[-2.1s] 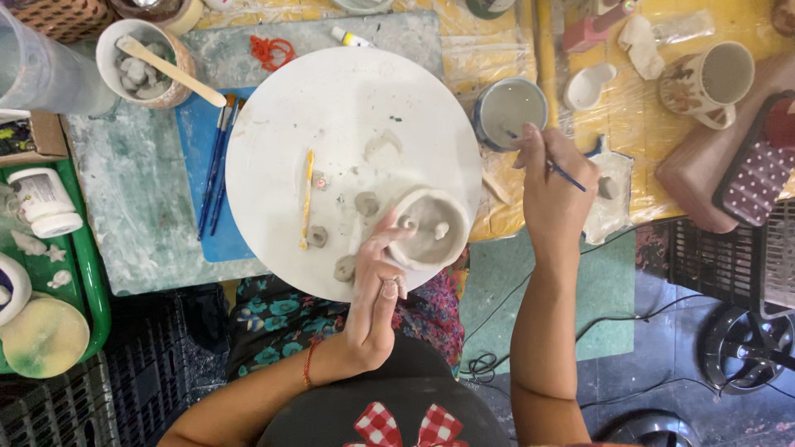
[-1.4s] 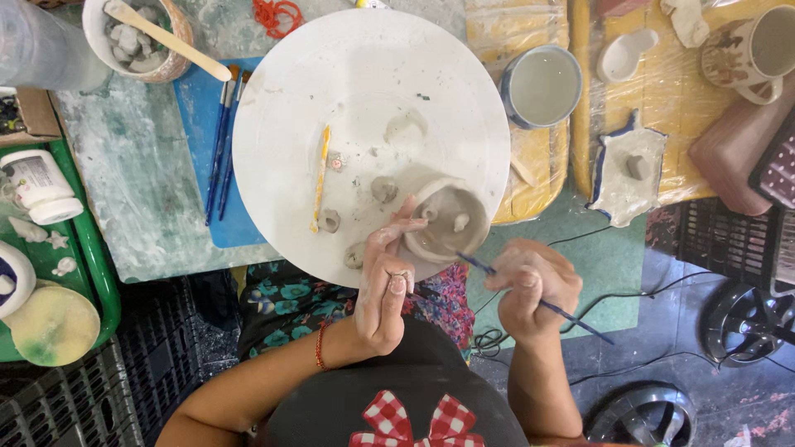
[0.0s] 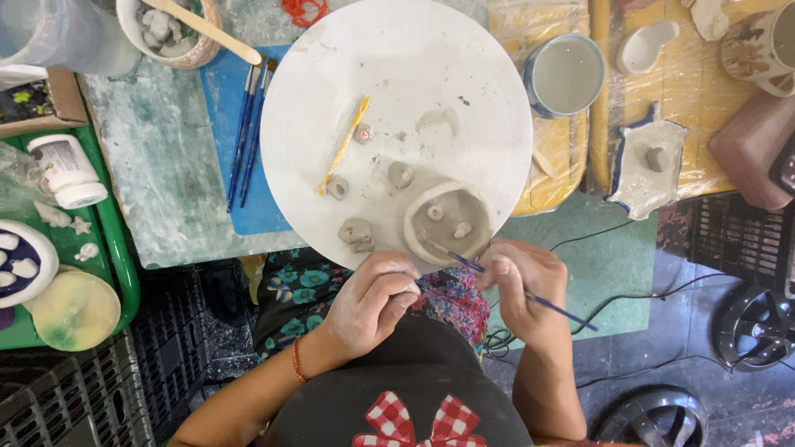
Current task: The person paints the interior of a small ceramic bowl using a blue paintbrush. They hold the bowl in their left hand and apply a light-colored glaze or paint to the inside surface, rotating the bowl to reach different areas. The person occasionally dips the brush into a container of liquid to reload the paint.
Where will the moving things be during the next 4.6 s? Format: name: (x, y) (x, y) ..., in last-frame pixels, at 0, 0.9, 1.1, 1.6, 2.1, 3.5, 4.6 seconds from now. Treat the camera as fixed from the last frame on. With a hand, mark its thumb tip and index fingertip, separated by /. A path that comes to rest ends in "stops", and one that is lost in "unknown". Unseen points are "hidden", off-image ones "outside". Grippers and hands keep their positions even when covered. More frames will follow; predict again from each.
blue paintbrush: (512, 288) (505, 307) (537, 316) (495, 307) (530, 314) (507, 319) (487, 297)
round white turntable: (396, 134) (392, 145) (390, 151) (386, 156) (392, 162) stops
left hand: (417, 293)/(412, 281) (410, 289)/(407, 283) (410, 287)/(405, 283) (406, 290)/(403, 287) stops
right hand: (515, 254)/(500, 282) (502, 273)/(491, 286) (528, 270)/(509, 293) (491, 270)/(479, 284) (515, 283)/(509, 293) (501, 296)/(505, 296) (477, 286)/(478, 283)

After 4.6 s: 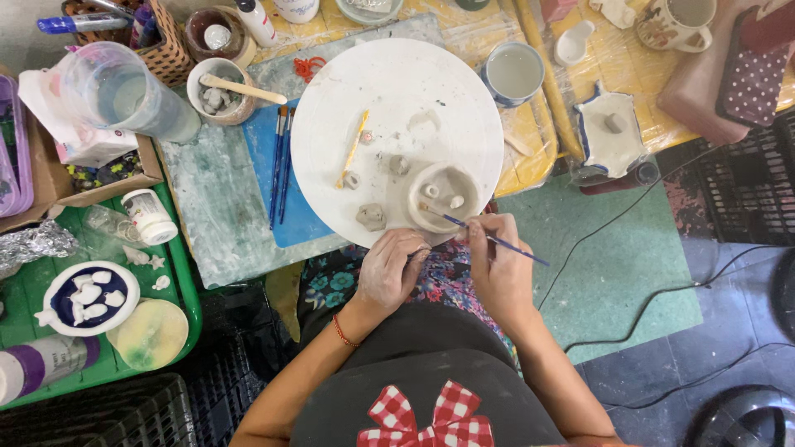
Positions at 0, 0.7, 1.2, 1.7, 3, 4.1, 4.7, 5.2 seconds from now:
blue paintbrush: (484, 236) (532, 239) (550, 271) (547, 286) (482, 326) (518, 250) (530, 189) (560, 110)
left hand: (426, 252)/(421, 244) (427, 257)/(422, 247) (424, 261)/(421, 249) (430, 264)/(426, 252) (440, 288)/(447, 291) (452, 210)/(441, 201) (429, 258)/(428, 253) (423, 273)/(417, 264)
right hand: (474, 227)/(476, 227) (517, 228)/(519, 227) (538, 264)/(546, 257) (551, 284)/(556, 275) (459, 300)/(457, 284) (489, 247)/(484, 243) (491, 197)/(484, 200) (533, 130)/(543, 123)

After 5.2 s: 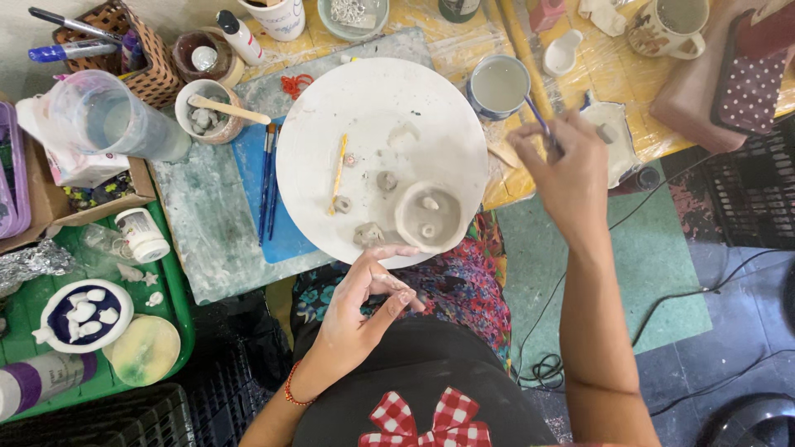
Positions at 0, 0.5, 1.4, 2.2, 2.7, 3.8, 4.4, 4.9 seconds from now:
blue paintbrush: (542, 122) (510, 63) (521, 67) (439, 191) (421, 211) (534, 199) (547, 215) (491, 197)
left hand: (406, 292)/(400, 283) (398, 288)/(398, 272) (400, 289)/(400, 269) (402, 290)/(398, 285) (395, 290)/(391, 285) (394, 257)/(390, 255) (389, 242)/(387, 247) (402, 253)/(399, 259)
right hand: (516, 142)/(525, 135) (503, 84)/(521, 71) (508, 92)/(519, 79) (432, 202)/(432, 184) (431, 217)/(420, 199) (482, 216)/(490, 216) (534, 200)/(508, 205) (464, 189)/(462, 191)

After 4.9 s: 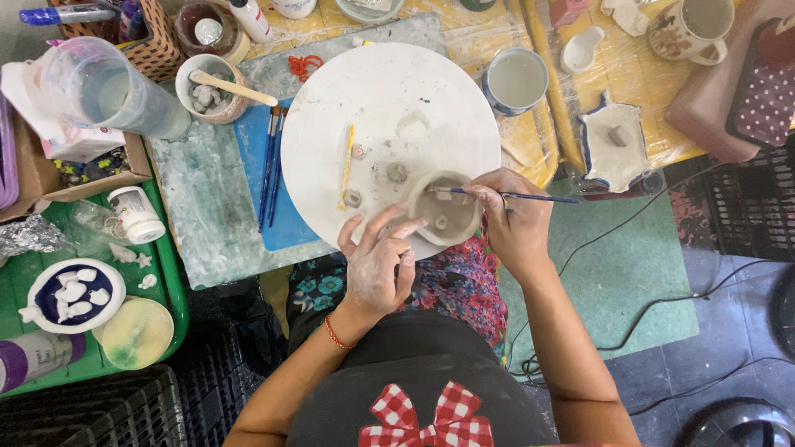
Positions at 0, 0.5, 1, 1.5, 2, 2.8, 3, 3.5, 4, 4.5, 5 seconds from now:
blue paintbrush: (503, 195) (502, 210) (522, 195) (476, 199) (470, 205) (503, 215) (498, 229) (491, 207) (499, 202) (499, 188) (497, 176)
right hand: (476, 185)/(474, 187) (470, 197)/(482, 193) (499, 182)/(497, 182) (447, 193)/(467, 187) (445, 193)/(464, 188) (476, 198)/(482, 194) (477, 207)/(486, 205) (471, 188)/(469, 193) (476, 186)/(479, 187) (481, 173)/(482, 185) (472, 167)/(473, 177)

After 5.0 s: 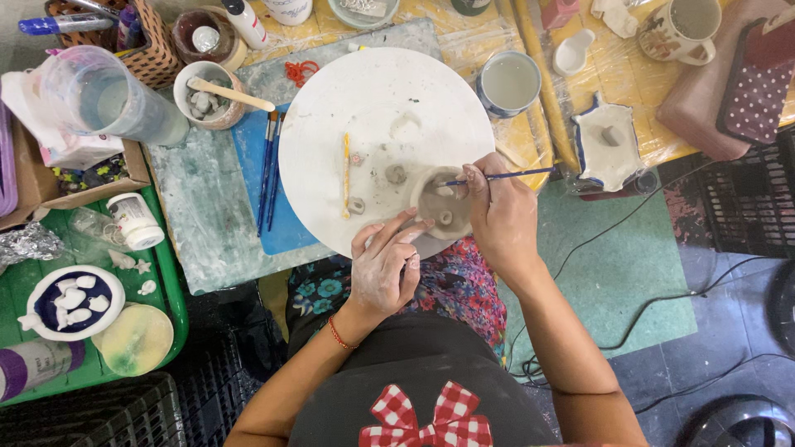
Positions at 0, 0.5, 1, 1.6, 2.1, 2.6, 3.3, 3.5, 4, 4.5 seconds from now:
blue paintbrush: (494, 176) (503, 186) (479, 244) (509, 231) (491, 233) (473, 267) (540, 95) (585, 152) (489, 239) (479, 228)
right hand: (470, 168)/(471, 178) (497, 173)/(486, 182) (450, 218)/(455, 216) (488, 210)/(477, 213) (469, 220)/(467, 218) (446, 243)/(446, 232) (529, 89)/(537, 91) (575, 140)/(559, 146) (465, 228)/(465, 220) (463, 219)/(464, 213)

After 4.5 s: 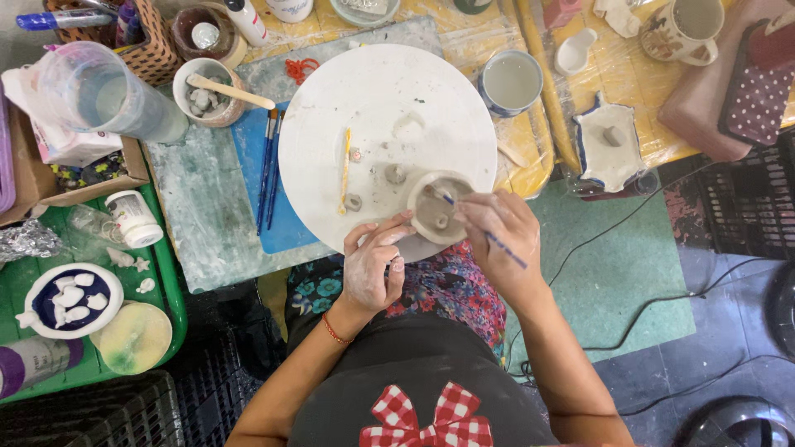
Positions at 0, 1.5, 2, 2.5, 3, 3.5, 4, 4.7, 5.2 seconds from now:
blue paintbrush: (478, 227) (484, 207) (485, 206) (498, 198) (502, 219) (512, 222) (487, 208) (556, 219) (584, 129)
left hand: (399, 253)/(396, 254) (397, 252)/(394, 254) (398, 252)/(395, 253) (399, 251)/(395, 253) (399, 251)/(396, 256) (404, 255)/(399, 254) (431, 260)/(422, 260) (426, 262)/(415, 257) (423, 270)/(420, 255)
right hand: (462, 218)/(463, 212) (462, 200)/(461, 199) (466, 195)/(469, 194) (477, 187)/(478, 190) (484, 204)/(485, 204) (491, 207)/(482, 205) (465, 192)/(465, 191) (550, 206)/(537, 207) (563, 115)/(567, 120)

